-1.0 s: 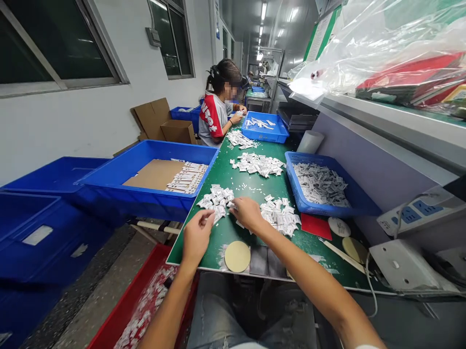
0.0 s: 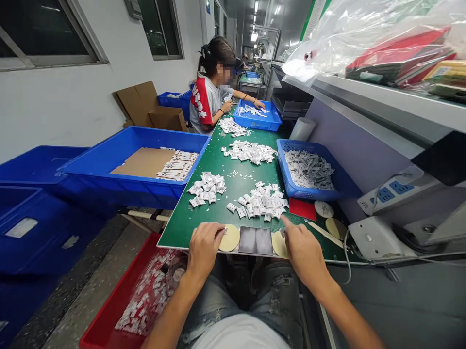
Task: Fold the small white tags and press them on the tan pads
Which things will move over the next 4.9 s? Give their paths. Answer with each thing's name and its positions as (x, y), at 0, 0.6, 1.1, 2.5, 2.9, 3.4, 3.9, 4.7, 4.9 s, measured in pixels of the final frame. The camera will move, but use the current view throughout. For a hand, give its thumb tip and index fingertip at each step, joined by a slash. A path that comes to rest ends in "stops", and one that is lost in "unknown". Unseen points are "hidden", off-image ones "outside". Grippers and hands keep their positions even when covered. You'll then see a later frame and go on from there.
small white tag: (224, 231) (227, 227) (228, 230) (229, 239) (231, 225) (222, 245) (229, 239) (230, 233) (229, 237)
small white tag: (282, 233) (281, 236) (281, 237) (285, 247) (284, 234) (285, 250) (285, 246) (293, 238) (288, 242)
left hand: (223, 231)/(225, 231) (225, 235)/(227, 236) (226, 236)/(227, 237) (227, 235)/(229, 236) (226, 234)/(227, 237) (223, 238)/(225, 237) (229, 245)/(229, 249) (231, 235)/(229, 229) (231, 236)/(231, 234)
right hand: (286, 235)/(280, 221) (287, 241)/(282, 244) (288, 245)/(284, 249) (289, 241)/(287, 245) (289, 243)/(288, 249) (288, 240)/(285, 244) (291, 249)/(286, 254) (292, 241)/(288, 231) (287, 243)/(282, 235)

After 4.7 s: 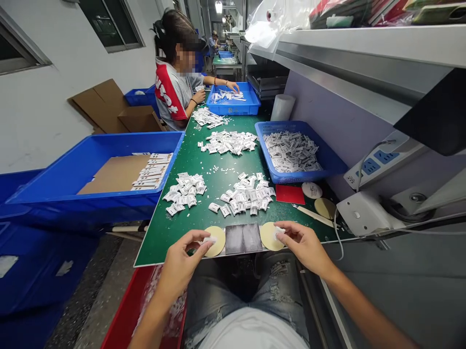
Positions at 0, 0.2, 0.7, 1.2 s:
left hand: (210, 242)/(210, 235) (211, 243)/(213, 239) (208, 233)/(209, 230) (207, 236)/(208, 234)

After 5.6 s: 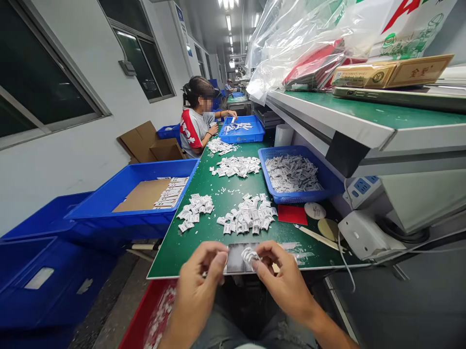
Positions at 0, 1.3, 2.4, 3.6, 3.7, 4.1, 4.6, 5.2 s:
small white tag: (222, 256) (204, 257) (211, 255) (214, 251) (207, 245) (195, 234) (197, 240) (218, 256)
small white tag: (250, 255) (264, 244) (268, 250) (276, 240) (275, 245) (286, 231) (275, 238) (272, 254)
left hand: (229, 264)/(230, 250) (204, 257)/(205, 246) (212, 260)/(214, 260) (212, 249)/(212, 245) (212, 246)/(211, 244) (197, 238)/(194, 232) (193, 250)/(193, 245) (214, 258)/(219, 254)
right hand: (253, 260)/(254, 258) (263, 247)/(263, 240) (268, 255)/(268, 258) (274, 244)/(273, 243) (276, 241)/(275, 241) (285, 233)/(285, 227) (275, 244)/(273, 248) (275, 251)/(273, 253)

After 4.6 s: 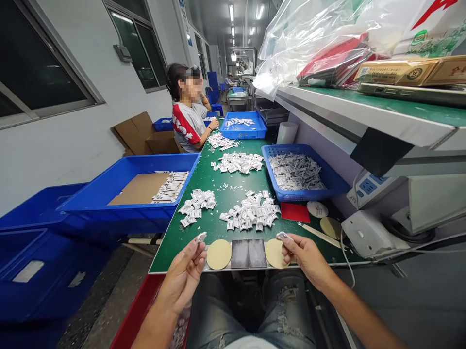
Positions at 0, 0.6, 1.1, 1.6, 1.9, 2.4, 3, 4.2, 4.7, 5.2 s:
small white tag: (202, 237) (222, 253) (221, 241) (212, 287) (222, 245) (221, 248) (216, 252) hidden hidden hidden
small white tag: (282, 236) (277, 252) (274, 241) (287, 269) (269, 247) (272, 247) (276, 250) hidden hidden hidden
small white tag: hidden hidden hidden hidden hidden hidden hidden (187, 228) (176, 239) (177, 248)
small white tag: hidden hidden hidden hidden hidden hidden hidden hidden (195, 223) (218, 231)
left hand: (197, 246)/(198, 242) (219, 254)/(223, 251) (218, 255)/(219, 258) (213, 282)/(216, 276) (219, 247)/(218, 245) (220, 253)/(221, 258) (215, 255)/(216, 258) (186, 230)/(185, 225) (178, 248)/(183, 237) (183, 252)/(181, 239)
right hand: (283, 242)/(279, 246) (281, 249)/(278, 251) (280, 248)/(279, 253) (289, 267)/(280, 261) (278, 248)/(274, 246) (280, 251)/(277, 255) (283, 250)/(277, 250) (212, 224)/(208, 216) (202, 220)/(199, 218) (227, 229)/(216, 225)

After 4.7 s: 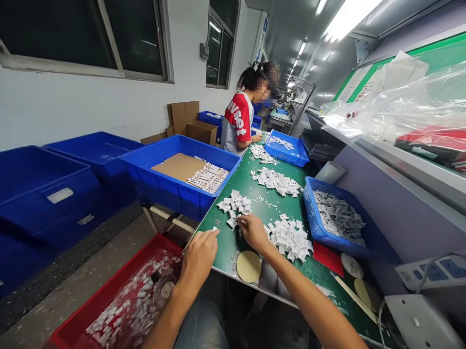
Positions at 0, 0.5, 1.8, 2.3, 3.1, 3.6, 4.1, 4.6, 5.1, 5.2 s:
small white tag: (215, 230) (219, 240) (244, 262) (247, 274) (249, 275) (257, 264) (255, 257) (248, 275) (252, 269) (250, 269)
small white tag: (233, 222) (257, 242) (305, 276) (309, 297) (313, 304) (307, 295) (307, 276) (310, 298) stops
left hand: (215, 240)/(221, 231) (223, 246)/(222, 233) (243, 264)/(247, 261) (248, 267)/(249, 271) (248, 283)/(248, 288) (256, 264)/(254, 264) (252, 265)/(253, 266) stops
right hand: (241, 223)/(237, 219) (267, 244)/(257, 235) (309, 281)/(300, 275) (315, 293)/(307, 293) (322, 314)/(312, 310) (312, 295)/(308, 294) (314, 291)/(310, 291) (316, 292)/(310, 293) stops

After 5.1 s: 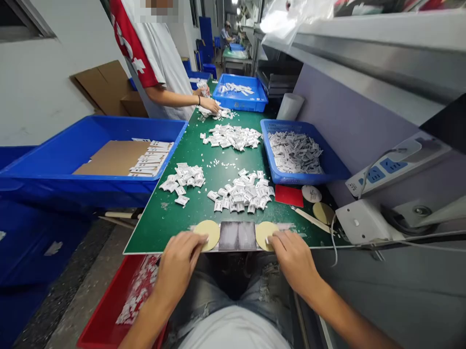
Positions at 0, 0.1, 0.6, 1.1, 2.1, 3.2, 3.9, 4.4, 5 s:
small white tag: (205, 238) (202, 240) (176, 244) (192, 249) (202, 236) (199, 221) (212, 202) hidden hidden
small white tag: (269, 239) (267, 238) (287, 247) (283, 244) (268, 233) (275, 217) (234, 188) hidden hidden
small white tag: (182, 201) (182, 201) (182, 201) (182, 201) (182, 201) (182, 201) (182, 201) (166, 214) (140, 237)
left hand: (204, 238)/(208, 237) (204, 238)/(208, 236) (180, 248)/(186, 237) (195, 234)/(194, 240) (204, 237)/(203, 238) (204, 222)/(200, 222) (216, 203)/(217, 194) (187, 205)/(189, 196) (126, 240)/(132, 228)
right hand: (273, 236)/(270, 238) (273, 235)/(269, 236) (286, 253)/(280, 249) (283, 248)/(280, 242) (269, 235)/(262, 232) (273, 218)/(270, 216) (234, 193)/(232, 179) (216, 205)/(214, 189) (200, 185)/(199, 186)

